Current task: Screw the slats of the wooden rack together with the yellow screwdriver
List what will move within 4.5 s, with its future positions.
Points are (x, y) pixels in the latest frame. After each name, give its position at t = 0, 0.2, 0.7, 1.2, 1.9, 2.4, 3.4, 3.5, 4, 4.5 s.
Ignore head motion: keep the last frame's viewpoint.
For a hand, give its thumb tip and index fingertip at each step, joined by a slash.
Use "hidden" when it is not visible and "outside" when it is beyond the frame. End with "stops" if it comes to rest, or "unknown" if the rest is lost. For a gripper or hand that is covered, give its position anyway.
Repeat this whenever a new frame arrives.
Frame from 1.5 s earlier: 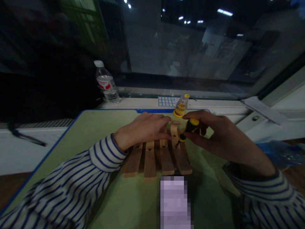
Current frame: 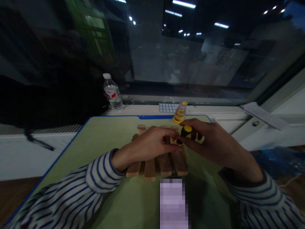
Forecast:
right hand: (184, 139)/(179, 129) (182, 139)/(179, 128) (185, 138)/(178, 122) (185, 137)/(178, 125) (183, 135)/(179, 124) (184, 136)/(177, 121) (181, 133)/(179, 121) (180, 133)/(179, 121) (185, 135)/(177, 121) (183, 134)/(179, 124)

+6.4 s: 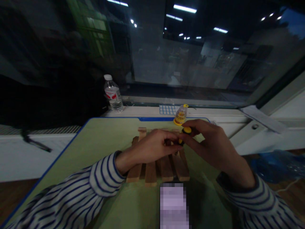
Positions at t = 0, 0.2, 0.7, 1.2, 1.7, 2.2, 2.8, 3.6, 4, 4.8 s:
right hand: (182, 137)/(182, 128) (182, 137)/(181, 127) (188, 139)/(180, 129) (185, 138)/(181, 130) (183, 137)/(184, 129) (187, 141)/(179, 124) (185, 139)/(180, 131) (182, 137)/(184, 132) (188, 143)/(179, 126) (185, 139)/(182, 133)

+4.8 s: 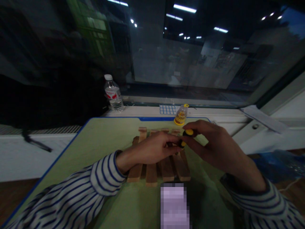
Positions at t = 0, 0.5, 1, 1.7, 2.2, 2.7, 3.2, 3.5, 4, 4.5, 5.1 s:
right hand: (185, 139)/(183, 132) (184, 140)/(181, 127) (187, 141)/(179, 134) (184, 141)/(182, 135) (181, 140)/(183, 136) (185, 144)/(181, 125) (189, 144)/(179, 138) (188, 142)/(180, 135) (187, 140)/(183, 134) (184, 140)/(184, 135) (182, 139)/(185, 137)

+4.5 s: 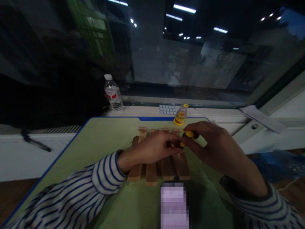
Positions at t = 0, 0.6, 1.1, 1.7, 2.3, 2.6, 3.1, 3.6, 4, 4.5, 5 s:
right hand: (184, 139)/(184, 134) (182, 139)/(185, 137) (188, 141)/(176, 133) (187, 138)/(181, 132) (185, 136)/(182, 132) (183, 136)/(183, 131) (184, 136)/(183, 131) (187, 140)/(179, 133) (188, 138)/(181, 135) (187, 137)/(182, 132) (187, 137)/(182, 132)

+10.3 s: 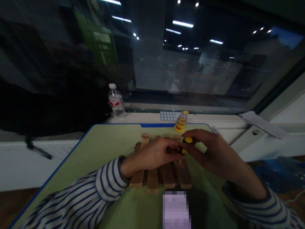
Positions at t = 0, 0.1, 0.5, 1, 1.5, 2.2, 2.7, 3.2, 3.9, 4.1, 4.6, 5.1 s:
left hand: (184, 158)/(188, 152) (184, 158)/(187, 153) (183, 157)/(186, 155) (182, 156)/(180, 157) (181, 157)/(181, 157) (181, 156)/(183, 159) (181, 156)/(183, 158) stops

